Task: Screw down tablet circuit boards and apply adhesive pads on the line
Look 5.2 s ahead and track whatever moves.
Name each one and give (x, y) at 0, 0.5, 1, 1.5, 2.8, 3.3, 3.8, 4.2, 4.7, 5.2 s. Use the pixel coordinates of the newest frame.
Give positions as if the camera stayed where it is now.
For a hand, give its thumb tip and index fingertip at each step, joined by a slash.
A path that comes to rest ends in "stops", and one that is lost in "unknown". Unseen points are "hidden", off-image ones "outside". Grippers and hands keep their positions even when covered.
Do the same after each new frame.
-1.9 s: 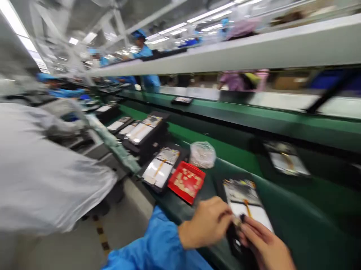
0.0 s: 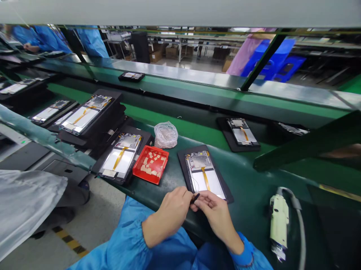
cream corded electric screwdriver: (279, 224) (279, 224) (279, 224) (279, 224) hidden hidden (317, 189) (248, 119) (231, 110) (228, 110)
small black wired component: (195, 198) (214, 199) (214, 200) (213, 200) hidden hidden hidden hidden hidden hidden
left hand: (188, 199)/(191, 203) (149, 163)/(146, 166) (178, 201)/(187, 199) (203, 220)/(209, 208) (196, 204)/(200, 193) (171, 138)/(169, 134) (170, 129)/(171, 133) (200, 154)/(206, 155) (204, 152)/(204, 153) (203, 150)/(205, 153)
right hand: (194, 199)/(195, 199) (221, 200)/(219, 201) (221, 209)/(214, 206) (224, 212)/(212, 202) unknown

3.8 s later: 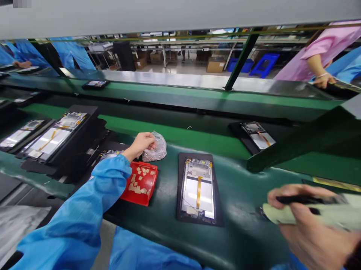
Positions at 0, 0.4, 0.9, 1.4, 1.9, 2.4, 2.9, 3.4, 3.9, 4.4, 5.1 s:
cream corded electric screwdriver: (316, 212) (228, 132) (210, 122) (207, 122) (209, 121) (211, 130) (216, 125) (223, 123) stops
left hand: (156, 140)/(157, 143) (190, 164)/(195, 164) (194, 160)/(194, 162) (192, 158)/(194, 161) (194, 159)/(195, 161) (190, 153)/(192, 152) (199, 160)/(198, 163) stops
right hand: (278, 189)/(296, 184) (215, 138)/(225, 131) (217, 129)/(212, 129) (214, 129)/(211, 129) (214, 131)/(211, 129) (208, 141)/(209, 138) (217, 136)/(216, 134) (223, 134)/(221, 132) (229, 133)/(225, 132) (229, 133)/(225, 132) (227, 136)/(224, 132)

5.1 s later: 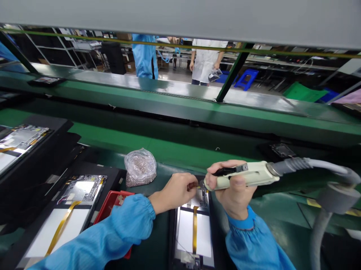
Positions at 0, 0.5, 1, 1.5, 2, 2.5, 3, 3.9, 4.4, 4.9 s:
cream corded electric screwdriver: (241, 176) (237, 179) (221, 171) (220, 171) (217, 172) (234, 182) (226, 221) outside outside outside
left hand: (191, 188)/(196, 191) (190, 189)/(197, 191) (183, 171)/(181, 181) (183, 176)/(182, 179) (184, 179)/(187, 182) (189, 192)/(188, 193) (152, 174)/(150, 173) (140, 160)/(140, 159) (137, 161)/(139, 163) outside
right hand: (233, 175)/(227, 165) (226, 180)/(221, 169) (208, 171)/(208, 165) (206, 171)/(206, 165) (203, 172)/(204, 167) (230, 181)/(220, 172) (214, 222)/(209, 201) outside outside outside

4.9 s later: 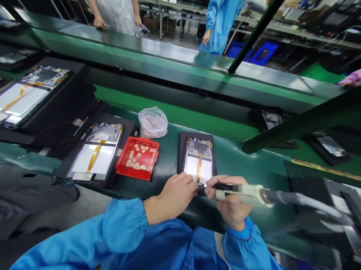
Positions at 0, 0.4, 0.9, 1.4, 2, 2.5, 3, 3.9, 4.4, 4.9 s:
open tablet with circuit board and orange ribbon cable: (199, 163) (199, 163) (199, 163) (199, 163) (199, 163) (197, 165) (206, 166) (210, 166) (215, 169) (211, 167)
black foam mat: (197, 161) (197, 161) (197, 161) (197, 161) (197, 161) (199, 164) (208, 167) (214, 170) (218, 171) (217, 175)
cream corded electric screwdriver: (240, 194) (237, 192) (242, 190) (223, 192) (214, 197) (248, 181) (251, 198) (269, 205) (282, 209) (280, 208)
left hand: (196, 191)/(195, 192) (194, 190)/(193, 191) (192, 191)/(190, 192) (179, 185)/(181, 185) (173, 181)/(177, 175) (178, 180)/(179, 171) (194, 174)/(188, 168) (201, 176)/(190, 167) (206, 182)/(191, 167) (200, 168)/(191, 169)
right hand: (233, 200)/(225, 183) (232, 195)/(224, 180) (241, 193)/(226, 179) (212, 197)/(208, 180) (198, 205)/(198, 186) (235, 175)/(231, 171) (245, 184)/(231, 176) (267, 188)/(242, 176) (279, 194)/(250, 177) (281, 188)/(246, 176)

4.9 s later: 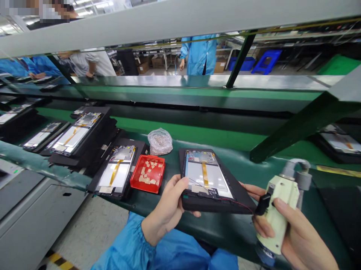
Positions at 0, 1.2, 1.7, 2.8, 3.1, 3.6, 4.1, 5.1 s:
open tablet with circuit board and orange ribbon cable: (206, 176) (198, 181) (235, 189) (213, 189) (214, 187) (202, 181) stops
black foam mat: (213, 184) (199, 183) (226, 164) (198, 178) (198, 176) (189, 171) stops
cream corded electric screwdriver: (278, 215) (240, 221) (259, 223) (258, 217) (263, 216) (267, 200) (229, 205) (211, 188)
left hand: (191, 176)/(188, 180) (194, 208)/(182, 185) (206, 232)/(191, 191) (210, 213)/(198, 188) (213, 210)/(199, 186) (187, 213)/(187, 193) (192, 208)/(195, 205) (191, 207)/(194, 208)
right hand: (271, 193)/(244, 185) (222, 213)/(227, 210) (234, 215)/(244, 217) (235, 212)/(232, 196) (238, 209)/(235, 196) (289, 188)/(249, 179) (214, 204)/(212, 189) (203, 186)/(200, 184)

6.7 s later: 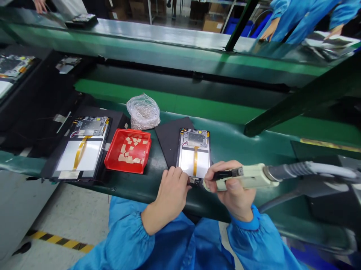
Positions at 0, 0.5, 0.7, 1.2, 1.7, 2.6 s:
cream corded electric screwdriver: (241, 178) (234, 179) (235, 180) (314, 196) (301, 189) (264, 176)
right hand: (228, 179)/(218, 170) (216, 184)/(209, 174) (214, 184)/(208, 175) (312, 198)/(273, 178) (290, 187)/(266, 176) (270, 173)/(241, 165)

